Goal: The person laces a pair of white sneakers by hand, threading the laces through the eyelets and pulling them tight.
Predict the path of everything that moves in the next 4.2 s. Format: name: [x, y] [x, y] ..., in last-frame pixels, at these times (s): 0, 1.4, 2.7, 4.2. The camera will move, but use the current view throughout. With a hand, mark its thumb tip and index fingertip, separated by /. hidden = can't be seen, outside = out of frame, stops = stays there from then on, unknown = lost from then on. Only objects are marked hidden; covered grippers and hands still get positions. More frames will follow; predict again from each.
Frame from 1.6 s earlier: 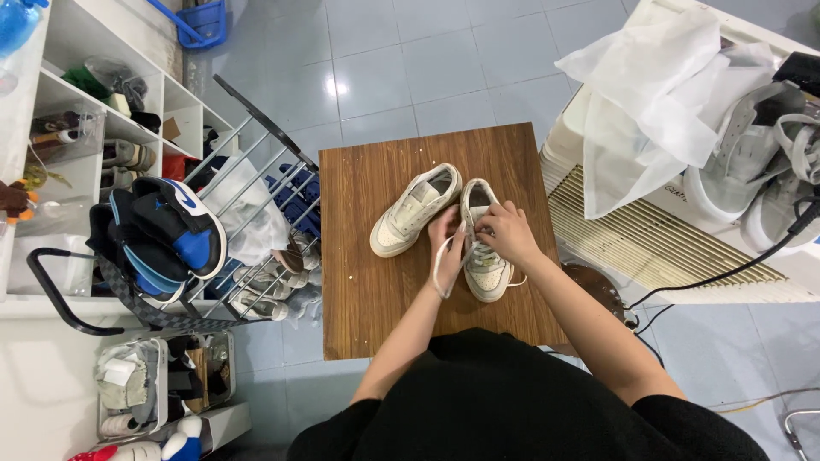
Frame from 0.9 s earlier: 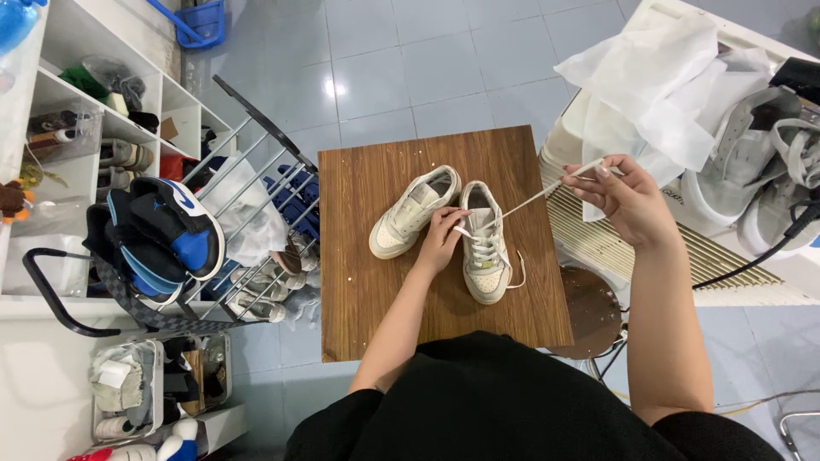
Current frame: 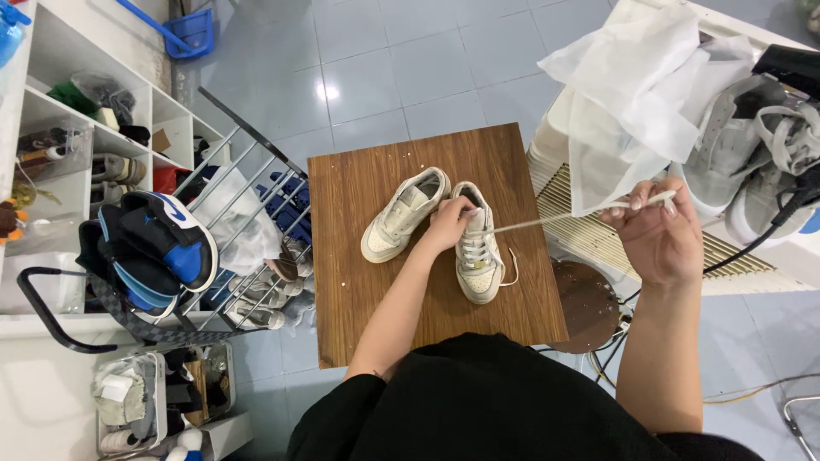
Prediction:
white shoelace: [525, 225] [496, 226] [488, 240] [474, 240]
left hand: [475, 213]/[473, 211] [424, 211]/[424, 198] [474, 243]/[481, 243] [475, 232]/[472, 230]
right hand: [669, 208]/[660, 211] [643, 181]/[666, 172] [527, 227]/[526, 215] [488, 228]/[484, 211]

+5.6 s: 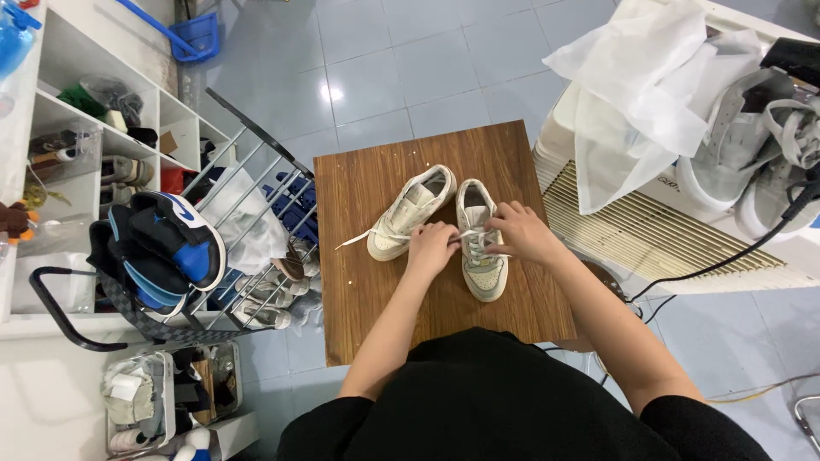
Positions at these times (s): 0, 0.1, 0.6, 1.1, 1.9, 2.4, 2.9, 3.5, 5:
white shoelace: [471, 237] [474, 235] [482, 231] [479, 232] [460, 253] [466, 248] [466, 250] [465, 254] [483, 232]
left hand: [458, 246]/[454, 237] [454, 236]/[451, 233] [419, 217]/[418, 215] [379, 209]/[376, 201] [418, 227]/[418, 216] [441, 234]/[444, 234] [453, 229]/[452, 228] [453, 230]/[450, 231] [453, 239]/[455, 232]
right hand: [487, 251]/[489, 229] [484, 242]/[490, 229] [548, 216]/[548, 215] [561, 235]/[565, 225] [457, 263]/[462, 261] [436, 308]/[439, 298] [483, 225]/[482, 214] [475, 236]/[473, 227] [591, 155]/[583, 161]

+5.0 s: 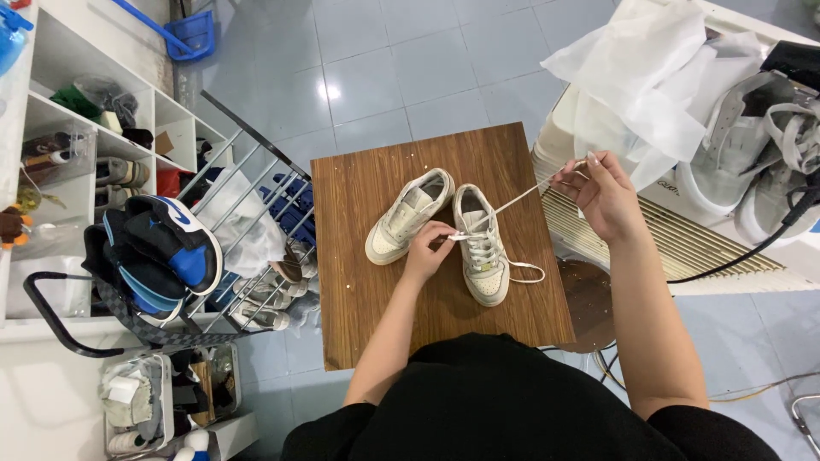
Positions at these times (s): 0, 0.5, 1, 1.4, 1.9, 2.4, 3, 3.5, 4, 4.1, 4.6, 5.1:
white shoelace: [484, 233] [483, 233] [485, 233] [485, 233] [484, 232] [492, 231] [501, 230] [504, 238] [502, 247] [500, 238] [497, 232] [533, 229]
left hand: [453, 239]/[456, 233] [451, 232]/[444, 231] [458, 237]/[456, 232] [459, 249]/[457, 246] [457, 231]/[461, 209] [474, 216]/[469, 213] [482, 221]/[482, 217] [493, 241]/[501, 231] [491, 233]/[479, 233] [457, 206]/[456, 212] [403, 204]/[402, 200] [530, 235]/[531, 232]
right hand: [594, 156]/[586, 161] [594, 159]/[587, 167] [591, 166]/[586, 173] [595, 169]/[591, 175] [608, 165]/[600, 177] [676, 181]/[662, 200] [691, 201]/[680, 218] [674, 222]/[678, 227] [653, 247]/[650, 249] [668, 237]/[667, 242] [642, 223]/[648, 204] [649, 229]/[648, 220]

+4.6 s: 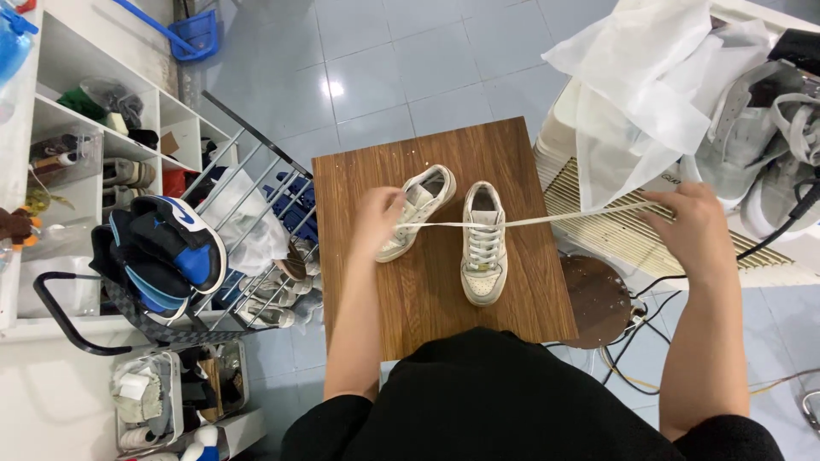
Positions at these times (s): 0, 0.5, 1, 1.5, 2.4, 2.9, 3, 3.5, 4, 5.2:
white shoelace: [495, 227] [530, 224] [496, 228] [469, 226] [495, 240] [488, 236] [484, 234] [473, 224] stops
left hand: [400, 200]/[399, 196] [527, 229]/[529, 226] [511, 212]/[518, 215] [556, 245]/[563, 241] [496, 223]/[499, 218] [483, 220]/[481, 218] [472, 212]/[470, 211] [380, 188]/[375, 187] [400, 197]/[394, 196] [420, 207]/[414, 208]
right hand: [640, 216]/[646, 197] [647, 222]/[646, 213] [551, 232]/[551, 234] [520, 230]/[515, 219] [505, 217]/[509, 201] [495, 228]/[492, 207] [496, 221]/[496, 211] [503, 220]/[496, 210] [498, 231]/[501, 222] [488, 233]/[494, 213]

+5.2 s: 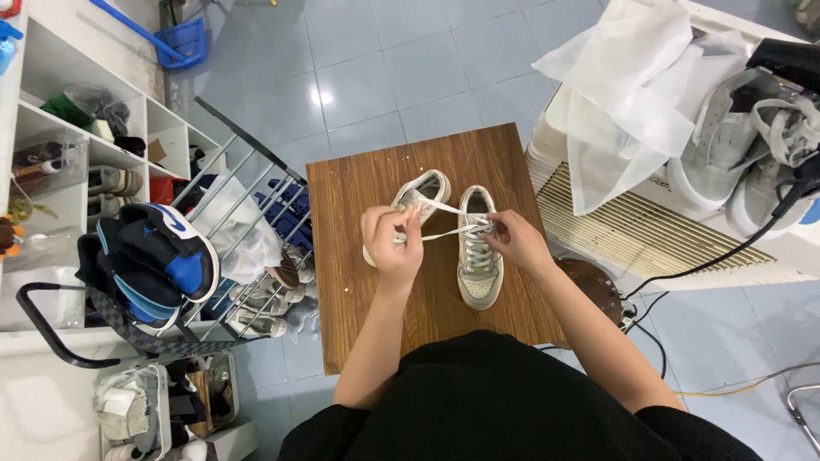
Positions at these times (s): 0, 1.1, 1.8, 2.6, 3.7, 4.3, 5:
white shoelace: [471, 230] [471, 235] [469, 236] [469, 237] [466, 252] [477, 235] [481, 226]
left hand: [418, 213]/[412, 214] [432, 229]/[427, 231] [427, 222]/[429, 207] [445, 227]/[446, 217] [454, 226]/[457, 217] [452, 219]/[466, 218] [470, 218]/[466, 214]
right hand: [484, 238]/[490, 219] [546, 241]/[545, 229] [462, 228]/[457, 229] [442, 288]/[443, 282] [473, 232]/[470, 222] [503, 195]/[505, 192] [529, 158]/[522, 161]

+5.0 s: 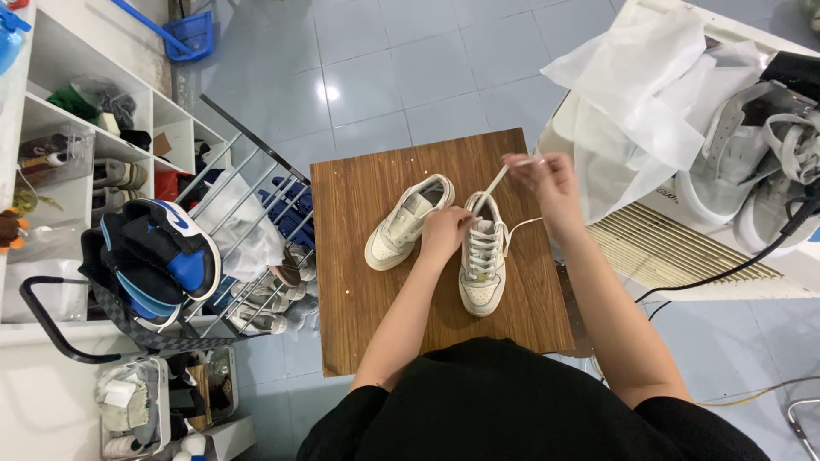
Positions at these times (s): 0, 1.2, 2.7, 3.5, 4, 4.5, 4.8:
white shoelace: [486, 230] [483, 243] [486, 250] stops
left hand: [475, 222]/[471, 218] [472, 220]/[473, 214] [481, 244]/[490, 233] [483, 246]/[482, 234] [487, 246]/[483, 235] [485, 244]/[482, 232] [483, 239]/[482, 232]
right hand: [536, 164]/[529, 167] [492, 220]/[494, 206] [506, 198]/[494, 202] [498, 236]/[491, 228] [489, 221]/[484, 209] [496, 225]/[492, 228] [506, 231]/[494, 222]

